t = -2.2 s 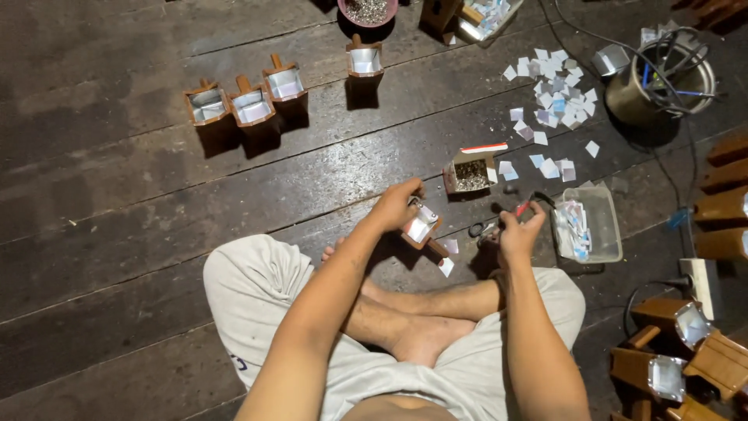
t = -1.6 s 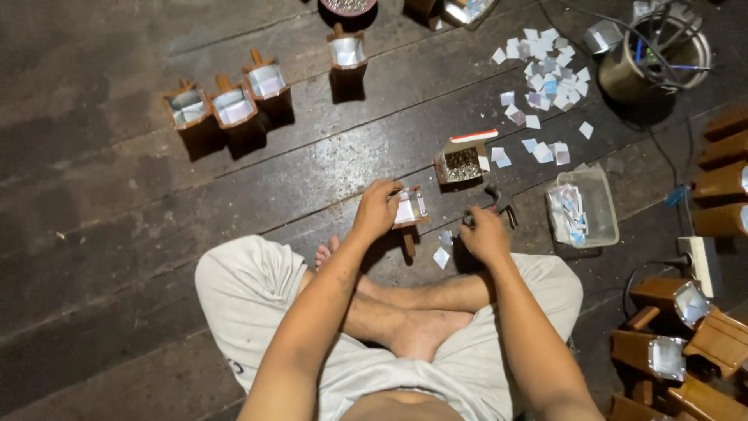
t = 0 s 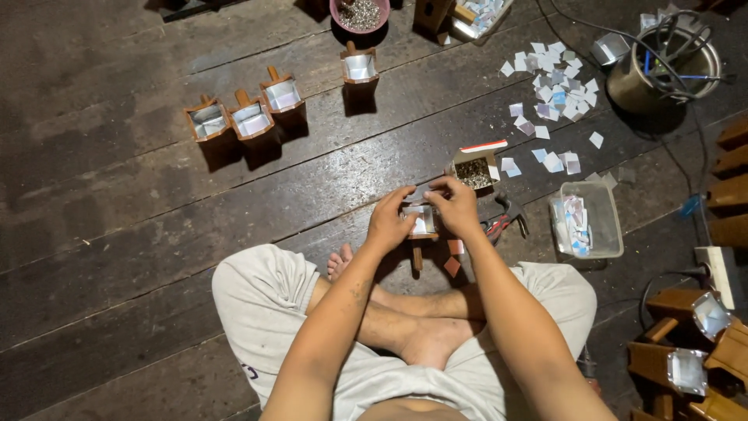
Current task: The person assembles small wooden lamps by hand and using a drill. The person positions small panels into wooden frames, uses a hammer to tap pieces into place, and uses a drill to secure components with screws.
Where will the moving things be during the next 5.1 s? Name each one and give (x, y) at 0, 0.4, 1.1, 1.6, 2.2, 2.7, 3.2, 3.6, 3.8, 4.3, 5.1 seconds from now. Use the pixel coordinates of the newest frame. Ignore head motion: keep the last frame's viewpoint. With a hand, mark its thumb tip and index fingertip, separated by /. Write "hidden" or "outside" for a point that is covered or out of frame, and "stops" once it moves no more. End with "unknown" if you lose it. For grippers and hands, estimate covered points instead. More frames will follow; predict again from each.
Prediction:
red corded electric drill: hidden hidden hidden hidden hidden (585, 391) (585, 391) (579, 406) (592, 406) (615, 284) (463, 200)
small silver metal strip: (422, 196) (418, 205) (418, 206) stops
left hand: (416, 216)/(414, 187) (411, 210)/(409, 194) (411, 211)/(413, 193) (411, 213)/(413, 195) (411, 213)/(412, 204) (416, 215)/(417, 194) (414, 215)/(418, 195) stops
right hand: (425, 194)/(429, 184) (422, 203)/(423, 194) (424, 210)/(425, 202) (425, 212)/(425, 204) (421, 206)/(424, 205) (420, 207)/(421, 205) (558, 362)/(565, 349) outside (593, 417)/(571, 418) (632, 326)/(683, 279) (505, 227)/(515, 177)

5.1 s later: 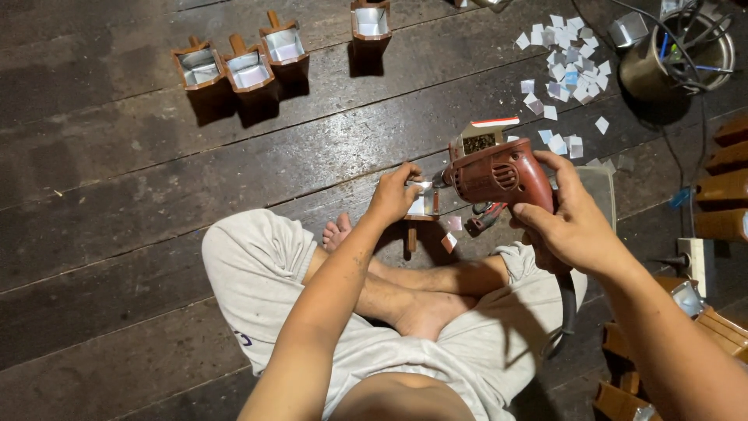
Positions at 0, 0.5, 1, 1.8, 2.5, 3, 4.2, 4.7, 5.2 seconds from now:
red corded electric drill: (500, 177) (495, 175) (489, 176) (475, 179) (489, 176) (478, 177) (481, 179) stops
right hand: (521, 208)/(535, 156) (517, 208)/(530, 156) (508, 212)/(519, 157) (499, 210)/(500, 156) (511, 205)/(523, 150) (506, 204)/(516, 155) (505, 209)/(516, 157) (507, 207)/(518, 158) (500, 210)/(512, 159)

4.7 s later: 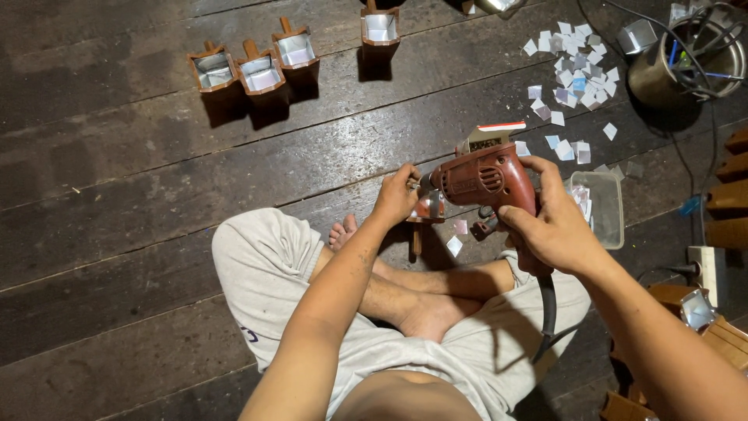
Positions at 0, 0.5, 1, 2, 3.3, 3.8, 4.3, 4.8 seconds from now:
red corded electric drill: (485, 178) (485, 179) (479, 178) (625, 366) hidden hidden (575, 351) (575, 351)
right hand: (511, 209)/(523, 161) (504, 211)/(516, 162) (498, 213)/(509, 165) (630, 386)/(609, 371) (480, 155)/(478, 152) (479, 154)/(481, 151) (442, 183)/(442, 181) (434, 182)/(434, 183)

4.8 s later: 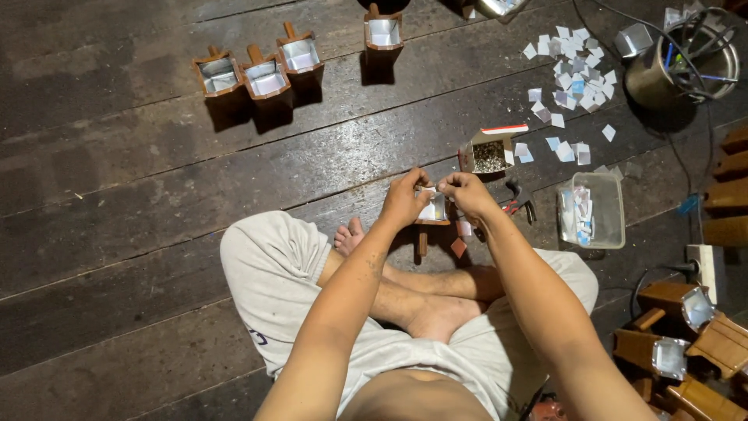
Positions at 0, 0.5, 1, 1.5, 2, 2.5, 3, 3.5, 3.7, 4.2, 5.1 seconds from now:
small red-handled claw hammer: (512, 207) (512, 207) (520, 219) (482, 198) (477, 180) (464, 178) (523, 222) (511, 219) stops
tiny metal nail: hidden hidden hidden hidden hidden hidden hidden hidden hidden (478, 159) (423, 187)
right hand: (439, 185)/(440, 185) (470, 188)/(479, 190) (502, 220)/(504, 218) (457, 226)/(466, 198) (460, 227)/(463, 203) (453, 229)/(458, 197) (511, 224)/(520, 213) (482, 157)/(482, 157) (484, 161)/(487, 157) (478, 160)/(477, 155) (423, 184)/(424, 183)

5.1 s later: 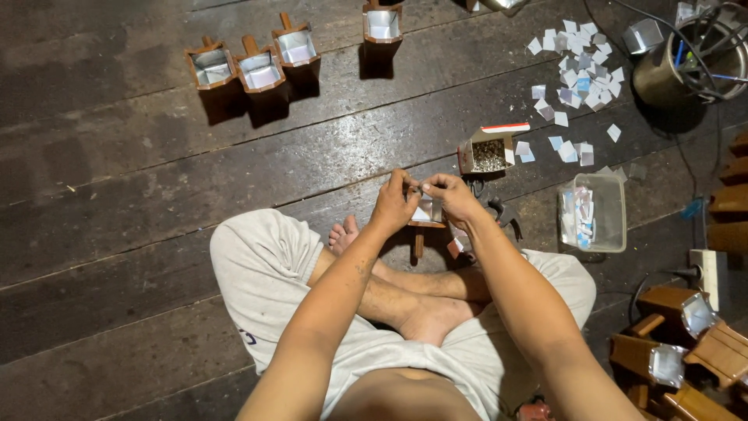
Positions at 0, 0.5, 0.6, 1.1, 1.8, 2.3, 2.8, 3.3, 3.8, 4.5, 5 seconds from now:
small red-handled claw hammer: (497, 216) (497, 216) (497, 216) (497, 231) (471, 222) (454, 212) (448, 211) (490, 210) (493, 233) (502, 224) (502, 224)
left hand: (417, 195)/(410, 184) (420, 194)/(410, 187) (419, 195)/(411, 187) (415, 195)/(408, 189) (418, 197)/(407, 190) (417, 199)/(408, 191) (417, 198)/(408, 191) (417, 198)/(409, 186) (426, 198)/(430, 189) stops
right hand: (421, 184)/(422, 183) (417, 190)/(430, 185) (419, 192)/(428, 187) (482, 229)/(512, 214) (450, 245)/(474, 207) (436, 232)/(447, 214) (440, 230)/(448, 216) (469, 224)/(493, 200) (499, 212)/(514, 205) (588, 201)/(595, 197) (587, 210)/(584, 212)

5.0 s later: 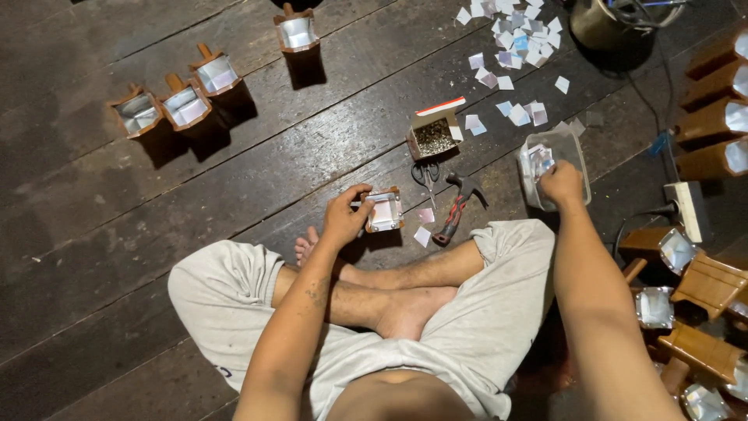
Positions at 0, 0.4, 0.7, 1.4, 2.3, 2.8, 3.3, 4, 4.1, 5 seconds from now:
small silver metal strip: hidden (554, 177) (562, 176) (389, 186) (379, 195) (383, 198) stops
left hand: (373, 206)/(372, 190) (374, 208)/(372, 192) (372, 208)/(371, 188) (373, 212)/(363, 182) (373, 201)/(374, 185) (376, 201)/(378, 185) (379, 201)/(381, 184) (380, 199)/(380, 184) (380, 199)/(380, 185) (385, 201)/(386, 181)
right hand: (550, 169)/(549, 171) (556, 178)/(553, 173) (559, 180)/(564, 171) (395, 189)/(393, 182) (386, 198)/(386, 193) stops

